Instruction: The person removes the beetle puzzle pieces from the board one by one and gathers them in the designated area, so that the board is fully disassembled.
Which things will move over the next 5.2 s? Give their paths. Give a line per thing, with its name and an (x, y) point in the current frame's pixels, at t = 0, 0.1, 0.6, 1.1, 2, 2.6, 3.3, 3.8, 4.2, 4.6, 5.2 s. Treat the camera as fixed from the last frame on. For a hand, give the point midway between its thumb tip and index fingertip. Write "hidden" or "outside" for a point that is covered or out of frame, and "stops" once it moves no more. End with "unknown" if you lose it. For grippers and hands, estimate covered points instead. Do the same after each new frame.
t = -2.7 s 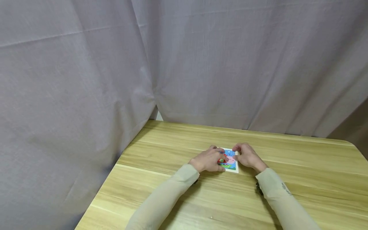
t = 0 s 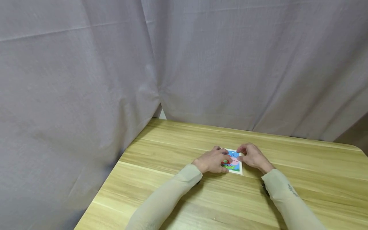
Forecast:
blue corner puzzle piece: (236, 155) (236, 155) (236, 154) (235, 154) (235, 155) (247, 156) (270, 159) (280, 161) stops
right hand: (243, 156) (243, 156) (243, 156) (242, 155) (242, 157) (252, 158) (275, 160) (285, 161) (288, 162) (289, 162) (283, 156)

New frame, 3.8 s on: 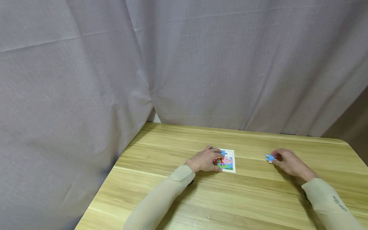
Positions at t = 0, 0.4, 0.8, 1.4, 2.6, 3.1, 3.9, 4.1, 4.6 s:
right hand: (276, 158) (279, 158) (279, 159) (273, 153) (236, 160) (236, 160) (236, 160) (236, 159) (241, 159)

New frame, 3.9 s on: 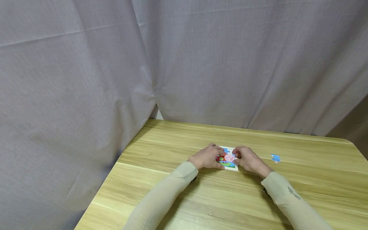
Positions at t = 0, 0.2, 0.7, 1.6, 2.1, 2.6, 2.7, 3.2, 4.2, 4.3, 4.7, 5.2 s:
pink face puzzle piece: (231, 157) (231, 157) (236, 156) (261, 162) (274, 166) (277, 167) stops
right hand: (239, 158) (238, 157) (244, 157) (268, 164) (282, 167) (285, 167) (285, 167) (286, 169) (266, 163) (262, 163) (245, 163) (238, 165)

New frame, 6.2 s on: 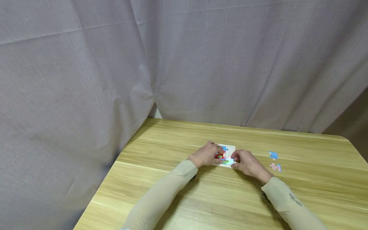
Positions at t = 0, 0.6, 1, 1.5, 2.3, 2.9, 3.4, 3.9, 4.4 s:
blue and green corner puzzle piece: (231, 162) (233, 161) (242, 162) (258, 169) (278, 178) stops
right hand: (237, 163) (239, 163) (248, 164) (265, 171) (284, 179) (287, 179) (283, 177) (254, 159) (234, 150)

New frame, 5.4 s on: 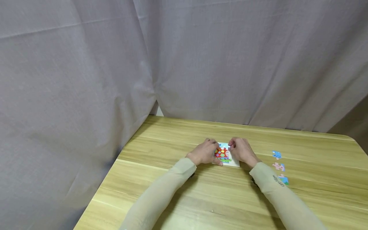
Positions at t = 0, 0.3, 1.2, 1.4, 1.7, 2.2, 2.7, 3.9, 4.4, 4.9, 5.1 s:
blue edge puzzle piece: (224, 146) (224, 146) (245, 148) (254, 150) (260, 151) stops
right hand: (236, 147) (235, 147) (254, 149) (264, 151) (269, 153) (270, 153) (268, 153) (231, 153) stops

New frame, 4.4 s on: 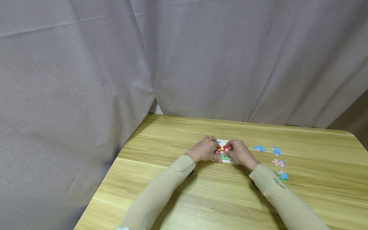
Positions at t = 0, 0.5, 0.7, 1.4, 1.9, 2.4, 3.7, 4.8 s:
red spotted puzzle piece: (224, 151) (224, 150) (225, 150) (224, 150) (227, 149) (237, 150) (262, 160) (260, 157)
right hand: (231, 151) (232, 151) (231, 151) (232, 151) (233, 150) (242, 152) (267, 160) (260, 157)

